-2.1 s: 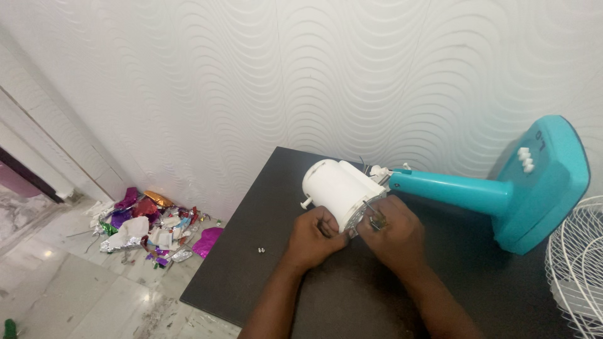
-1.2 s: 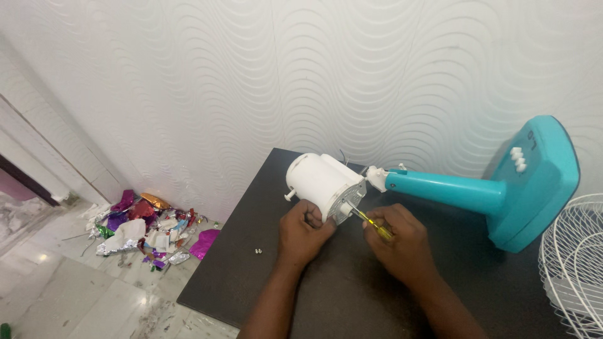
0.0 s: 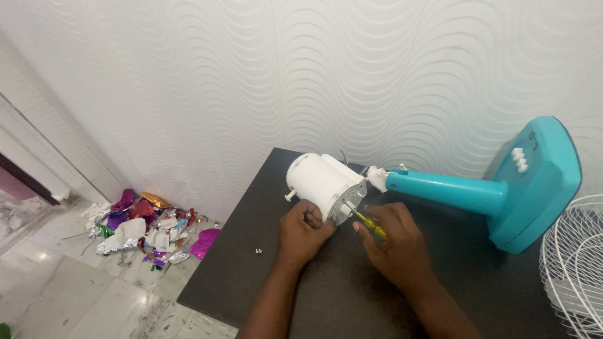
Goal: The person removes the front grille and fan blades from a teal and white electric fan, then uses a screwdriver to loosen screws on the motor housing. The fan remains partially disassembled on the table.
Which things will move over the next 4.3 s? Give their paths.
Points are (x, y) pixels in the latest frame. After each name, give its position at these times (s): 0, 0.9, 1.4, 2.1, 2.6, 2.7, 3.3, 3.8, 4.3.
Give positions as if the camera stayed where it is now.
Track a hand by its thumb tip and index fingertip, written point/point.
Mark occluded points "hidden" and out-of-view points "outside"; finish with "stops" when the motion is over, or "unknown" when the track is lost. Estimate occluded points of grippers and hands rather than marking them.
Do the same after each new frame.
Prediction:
yellow-handled screwdriver: (366, 220) (367, 220) (367, 220) (377, 214) (364, 213) (363, 212) (363, 207) (366, 212) (362, 213)
left hand: (334, 219)/(321, 221) (333, 219)/(323, 220) (334, 220)/(322, 221) (338, 228)/(324, 228) (342, 234)/(331, 232) stops
right hand: (360, 228)/(368, 212) (366, 228)/(369, 204) (367, 227)/(370, 203) (363, 224)/(374, 214) (357, 218)/(364, 208) stops

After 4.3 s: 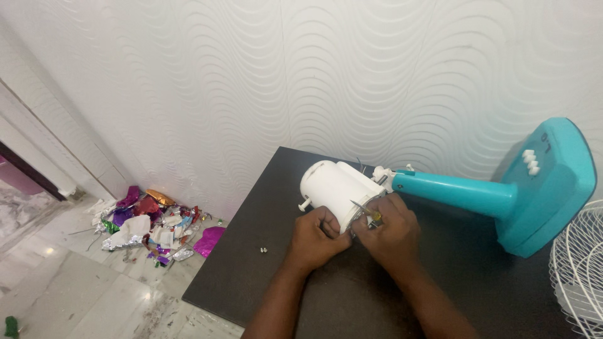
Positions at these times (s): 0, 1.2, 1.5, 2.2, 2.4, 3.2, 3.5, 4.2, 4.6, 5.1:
yellow-handled screwdriver: (370, 214) (393, 229) (394, 227) (393, 229) (391, 229) stops
small silver screw: hidden (367, 280) (365, 277) hidden hidden (271, 259) (270, 259) (264, 254) stops
left hand: (350, 234)/(338, 231) (353, 238)/(333, 239) (369, 289)/(361, 270) (329, 264)/(327, 263) (300, 266)/(310, 259) (275, 266)/(255, 239) (272, 263)/(255, 260) (268, 258)/(249, 259) (346, 250)/(325, 237) (345, 232)/(333, 237)
right hand: (362, 218)/(371, 210) (379, 232)/(390, 238) (380, 229)/(393, 240) (378, 232)/(386, 240) stops

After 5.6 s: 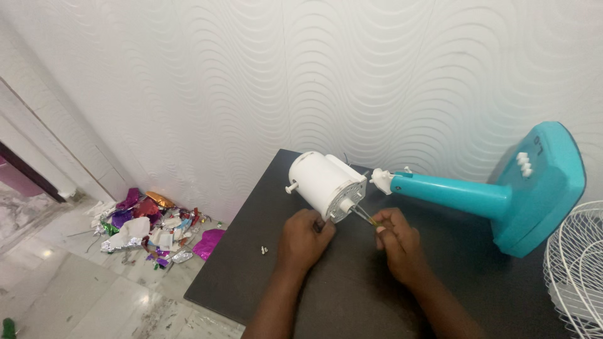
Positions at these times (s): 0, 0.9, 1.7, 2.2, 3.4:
yellow-handled screwdriver: (374, 222) (365, 234) stops
right hand: (381, 227)/(375, 220) (359, 236)/(364, 225) (361, 228)/(371, 232) (359, 234)/(367, 228) (361, 234)/(370, 234)

